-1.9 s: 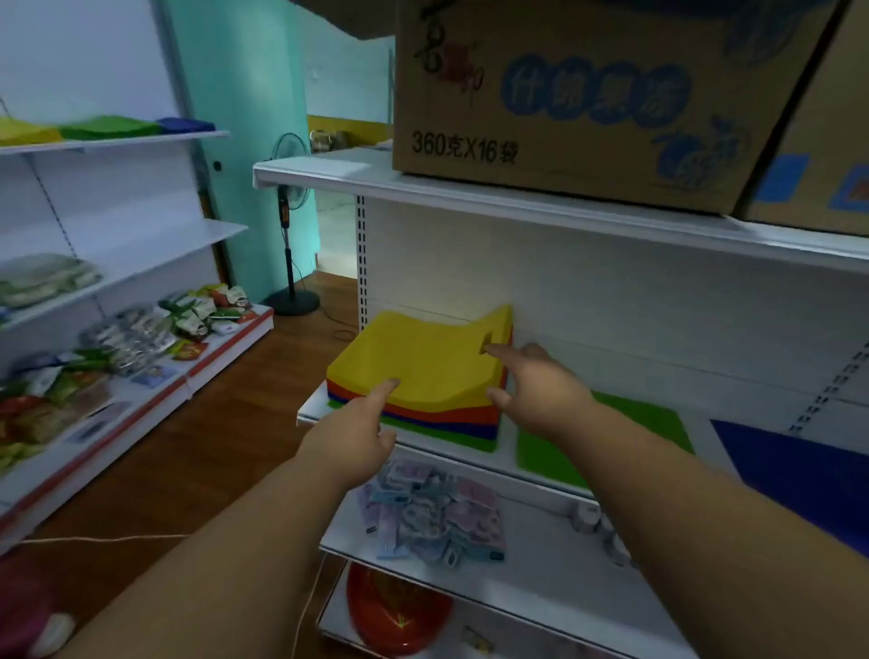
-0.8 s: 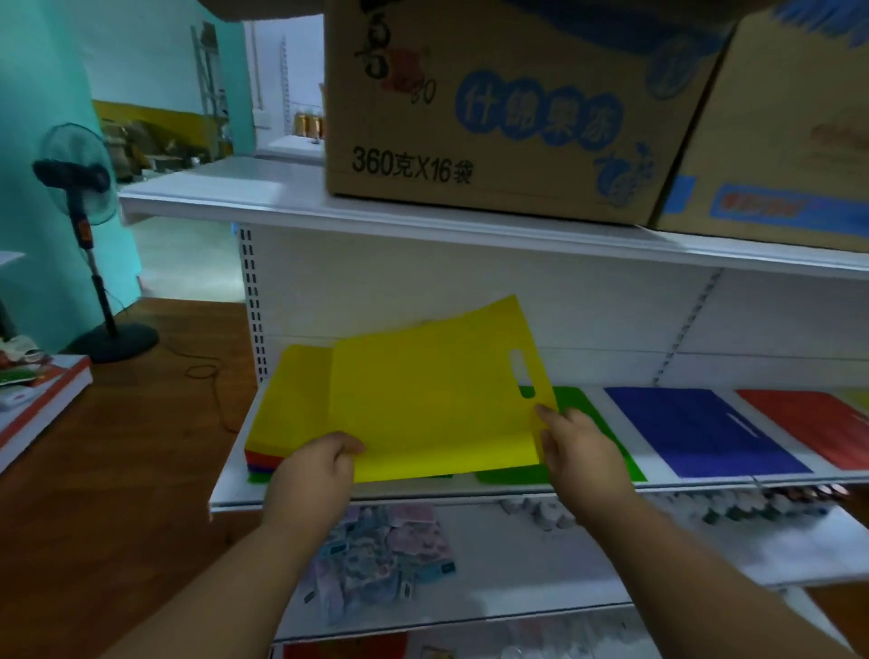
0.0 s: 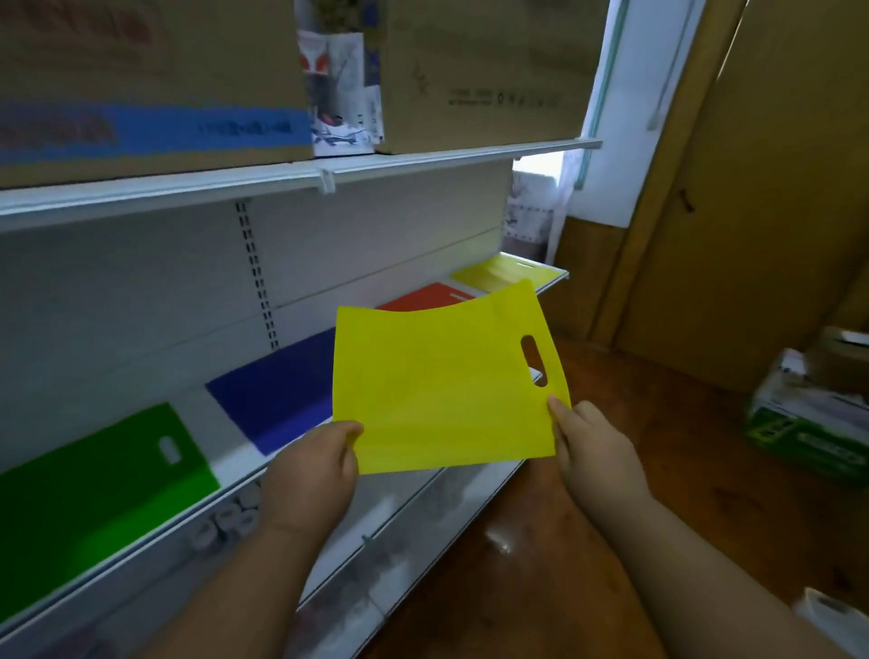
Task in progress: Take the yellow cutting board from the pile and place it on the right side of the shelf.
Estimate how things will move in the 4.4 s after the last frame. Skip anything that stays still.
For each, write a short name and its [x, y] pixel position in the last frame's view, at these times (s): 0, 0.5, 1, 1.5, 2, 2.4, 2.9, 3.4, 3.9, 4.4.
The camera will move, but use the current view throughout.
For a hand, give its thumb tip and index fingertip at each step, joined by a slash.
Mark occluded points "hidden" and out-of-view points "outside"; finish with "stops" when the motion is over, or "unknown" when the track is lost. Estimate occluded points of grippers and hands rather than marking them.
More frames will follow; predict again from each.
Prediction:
yellow flat bag with handle slot: [445, 385] [528, 317] [562, 279] [519, 266] [515, 275] stops
left hand: [345, 447]/[355, 427] [461, 349]/[469, 340] [522, 300]/[521, 297] [500, 279]/[497, 274] [509, 283]/[505, 287] [510, 295]/[507, 298] [515, 284]/[507, 287] [503, 304]/[487, 298] [442, 402]/[416, 398] [255, 603]/[198, 624]
right hand: [553, 437]/[550, 404] [610, 345]/[608, 323] [626, 301]/[622, 287] [571, 265]/[566, 260] [556, 260]/[552, 261] [552, 264]/[549, 267] [546, 263]/[541, 265] [502, 272]/[486, 266] [416, 323]/[388, 314] [174, 487]/[121, 482]

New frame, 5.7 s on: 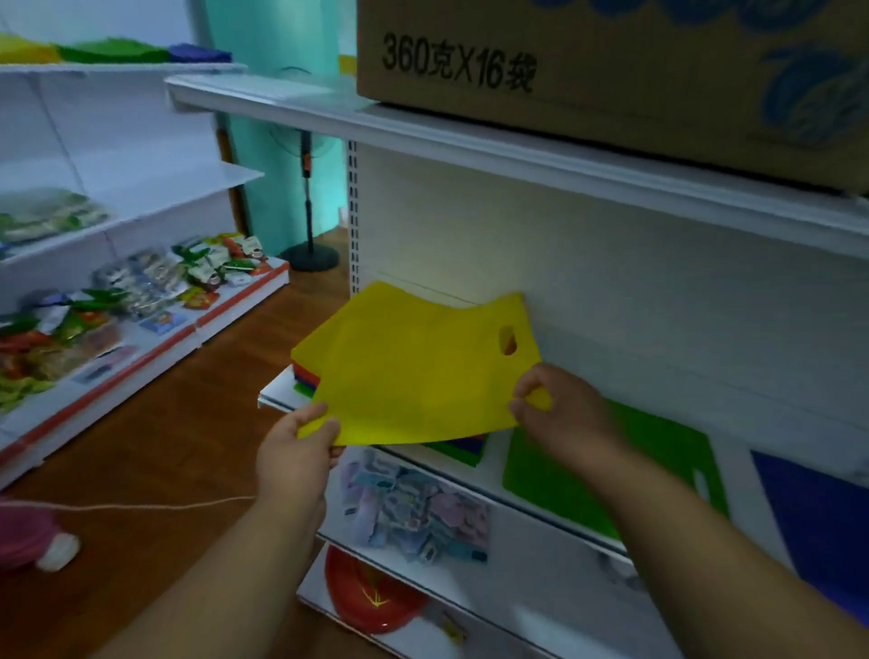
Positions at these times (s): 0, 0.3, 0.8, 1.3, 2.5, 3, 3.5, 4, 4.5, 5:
yellow flat bag with handle slot: [424, 370] [523, 404] [826, 620] outside outside outside outside stops
left hand: [334, 420]/[327, 404] [399, 449]/[416, 436] [675, 653]/[690, 630] outside outside outside outside outside outside outside
right hand: [510, 402]/[513, 401] [622, 501]/[626, 461] outside unknown

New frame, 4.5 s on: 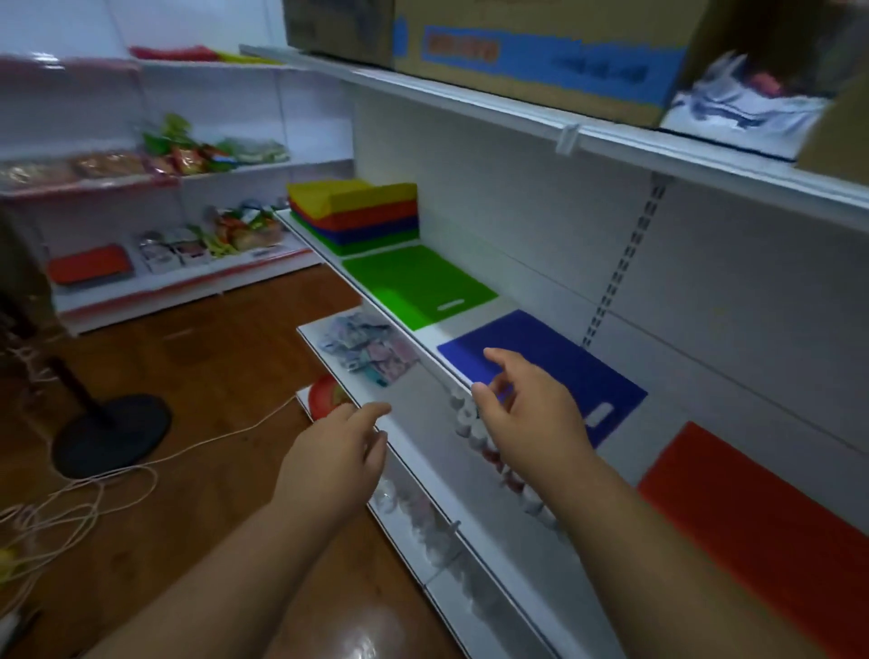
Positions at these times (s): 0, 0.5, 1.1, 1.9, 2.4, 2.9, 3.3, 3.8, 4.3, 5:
yellow flat bag with handle slot: [348, 194] [348, 194] [348, 194] [346, 222] [374, 242] [448, 433] [625, 635] outside outside outside
left hand: [386, 427]/[392, 397] [274, 307]/[274, 282] [249, 230]/[255, 215] [271, 203]/[276, 200] [284, 223]/[296, 222] [336, 362]/[357, 359] [472, 487]/[502, 488] outside outside outside
right hand: [476, 381]/[483, 343] [318, 248]/[323, 226] [298, 194]/[312, 188] [313, 200]/[327, 194] [306, 241]/[329, 235] [300, 513]/[341, 515] outside unknown

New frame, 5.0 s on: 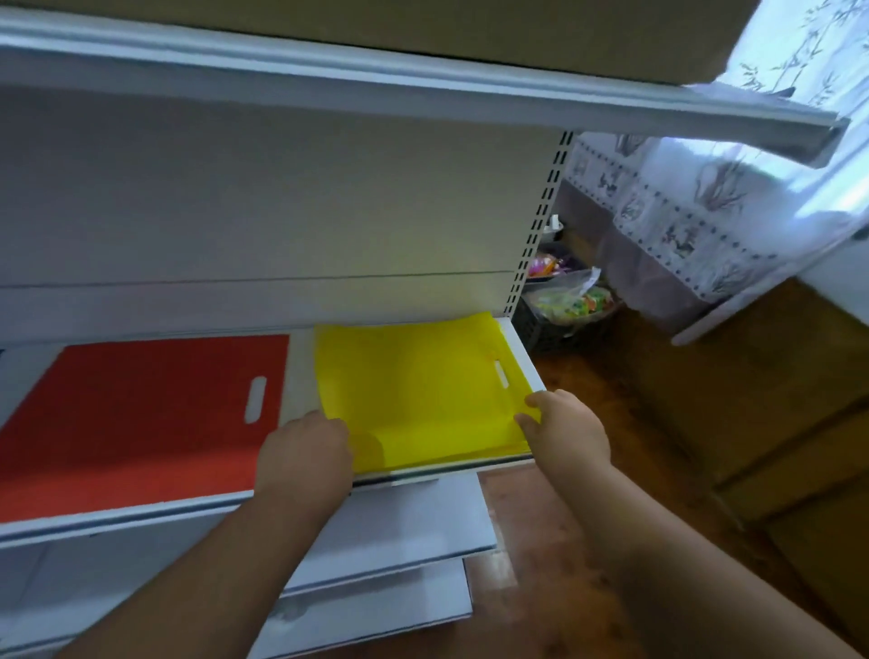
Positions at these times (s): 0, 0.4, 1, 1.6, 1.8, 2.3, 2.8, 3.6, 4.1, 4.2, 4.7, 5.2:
yellow flat bag with handle slot: [421, 390] [438, 373] stops
left hand: [339, 446]/[336, 445] [370, 435]/[356, 431] outside outside unknown
right hand: [520, 410]/[528, 398] [513, 411]/[525, 404] [62, 477]/[67, 433] outside unknown

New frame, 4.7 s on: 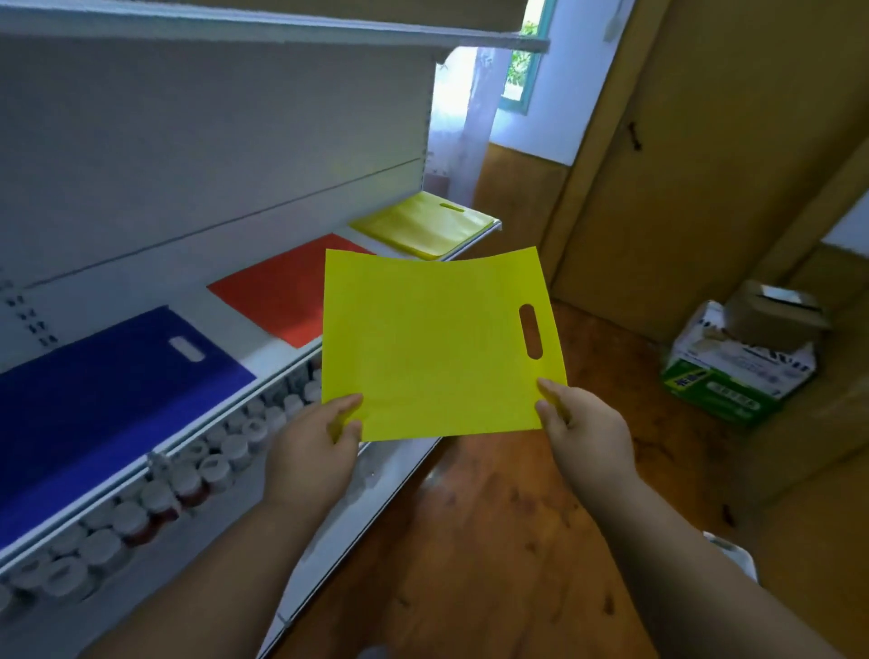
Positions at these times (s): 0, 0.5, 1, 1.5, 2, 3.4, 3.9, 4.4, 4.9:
yellow flat bag with handle slot: [437, 345] [504, 267] [445, 224] [429, 227] [426, 217] stops
left hand: [357, 419]/[358, 392] [461, 296]/[458, 283] [431, 236]/[422, 231] [433, 238]/[422, 238] [442, 233]/[431, 233] unknown
right hand: [541, 404]/[541, 379] [578, 299]/[579, 286] [510, 221]/[509, 214] [485, 208]/[484, 207] [461, 204]/[452, 199] unknown

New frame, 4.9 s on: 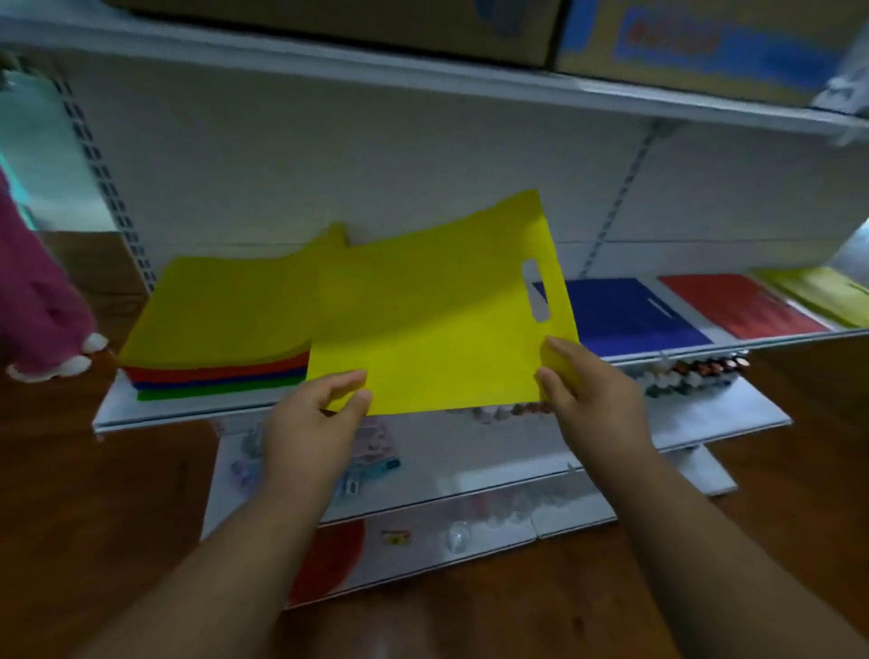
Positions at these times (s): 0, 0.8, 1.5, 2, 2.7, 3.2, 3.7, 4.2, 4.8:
yellow flat bag with handle slot: [437, 315] outside outside outside outside outside hidden hidden hidden
left hand: [364, 389]/[360, 368] [777, 407]/[779, 386] outside [845, 301]/[831, 295] [861, 312]/[845, 313] [868, 330]/[851, 319] [829, 396]/[805, 380] [666, 433]/[638, 416] [405, 416]/[375, 392]
right hand: [539, 373]/[548, 342] outside outside outside outside outside/[866, 277] [837, 319]/[808, 303] [658, 343]/[628, 326] [418, 317]/[390, 272]

